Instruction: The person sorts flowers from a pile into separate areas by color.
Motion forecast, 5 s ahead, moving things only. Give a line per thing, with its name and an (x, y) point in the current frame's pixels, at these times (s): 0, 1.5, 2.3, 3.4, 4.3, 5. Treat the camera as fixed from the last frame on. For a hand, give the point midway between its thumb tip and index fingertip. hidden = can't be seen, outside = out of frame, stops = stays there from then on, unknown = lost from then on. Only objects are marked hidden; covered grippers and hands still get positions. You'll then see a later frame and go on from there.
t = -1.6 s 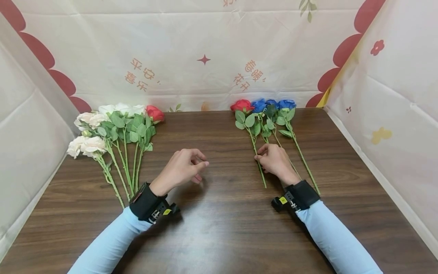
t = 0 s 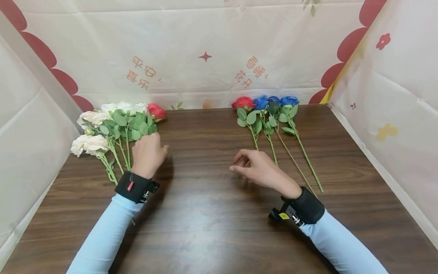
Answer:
red rose: (150, 129) (148, 132) (165, 132) (208, 141) (222, 138) (233, 133)
left hand: (170, 148) (147, 149) (173, 144) (221, 157) stops
right hand: (240, 167) (231, 178) (232, 175) (218, 184) (230, 170) (243, 154)

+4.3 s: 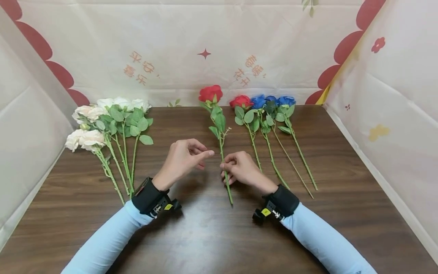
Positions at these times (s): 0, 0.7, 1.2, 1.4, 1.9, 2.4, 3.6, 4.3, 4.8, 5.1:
red rose: (220, 135) (231, 131) (237, 131) stops
white rose: (137, 136) (137, 136) (137, 136) (137, 136) (137, 136) (137, 136) (137, 136) (137, 135) (135, 123) (136, 121)
left hand: (218, 153) (216, 153) (216, 153) (216, 154) (216, 155) (215, 154) (142, 148) (139, 148) (137, 139) (143, 134)
right hand: (227, 168) (240, 152) (252, 155) (255, 155) (251, 153) (237, 151) (221, 169) stops

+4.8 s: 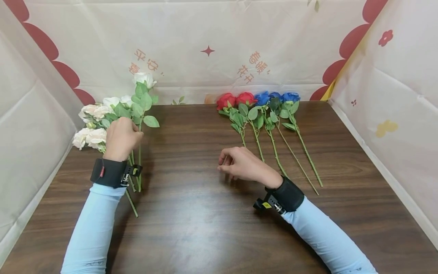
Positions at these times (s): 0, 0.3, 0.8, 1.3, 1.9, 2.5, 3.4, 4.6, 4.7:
white rose: (141, 122) (142, 119) (165, 124) (197, 130) (218, 137) stops
left hand: (142, 137) (148, 132) (170, 136) (203, 146) (223, 156) (226, 158) (218, 148) (220, 151) (220, 152)
right hand: (225, 168) (226, 167) (228, 163) (226, 152) (221, 150) (222, 150) (226, 146) (231, 140) (231, 139)

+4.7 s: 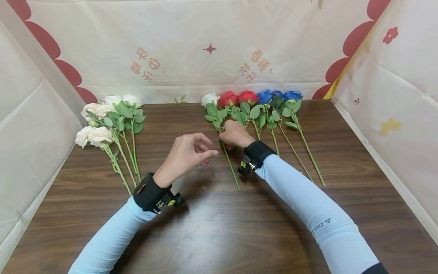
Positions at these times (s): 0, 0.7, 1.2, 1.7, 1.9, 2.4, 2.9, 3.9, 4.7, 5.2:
white rose: (133, 131) (133, 131) (133, 131) (133, 131) (133, 131) (133, 131) (133, 131) (138, 130) (148, 120) (184, 127)
left hand: (222, 151) (223, 152) (223, 152) (221, 151) (215, 146) (154, 133) (142, 145) (141, 142) (150, 131) (180, 139)
right hand: (233, 138) (236, 128) (235, 135) (231, 153) stops

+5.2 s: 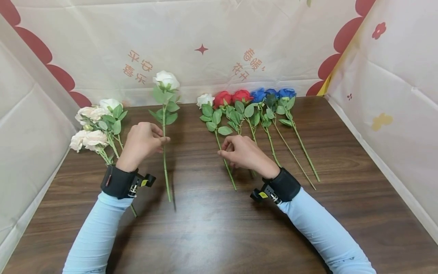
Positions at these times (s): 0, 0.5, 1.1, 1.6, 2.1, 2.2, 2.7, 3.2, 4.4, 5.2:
white rose: (164, 126) (192, 132) (210, 136) (211, 136) (212, 137) (212, 137) (202, 140) (191, 137) (195, 135) (195, 134)
left hand: (174, 139) (202, 148) (218, 154) (220, 155) (221, 156) (221, 154) (200, 133) (196, 131) (199, 135) (201, 138)
right hand: (227, 153) (222, 151) (216, 146) (217, 145) (218, 146) (218, 145) (210, 149) (201, 141) (203, 136) (215, 144)

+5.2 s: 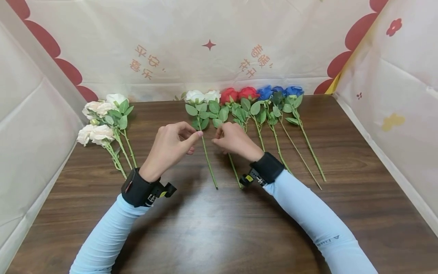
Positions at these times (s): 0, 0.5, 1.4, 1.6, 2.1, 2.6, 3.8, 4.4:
white rose: (124, 129) (124, 129) (124, 129) (122, 128) (127, 128) (124, 120) (203, 120) (217, 125)
left hand: (207, 135) (202, 134) (137, 138) (135, 140) (137, 141) (131, 135) (209, 142) (221, 150)
right hand: (221, 142) (232, 148) (231, 149) (232, 148) (232, 147) (233, 147) (221, 142) (221, 137)

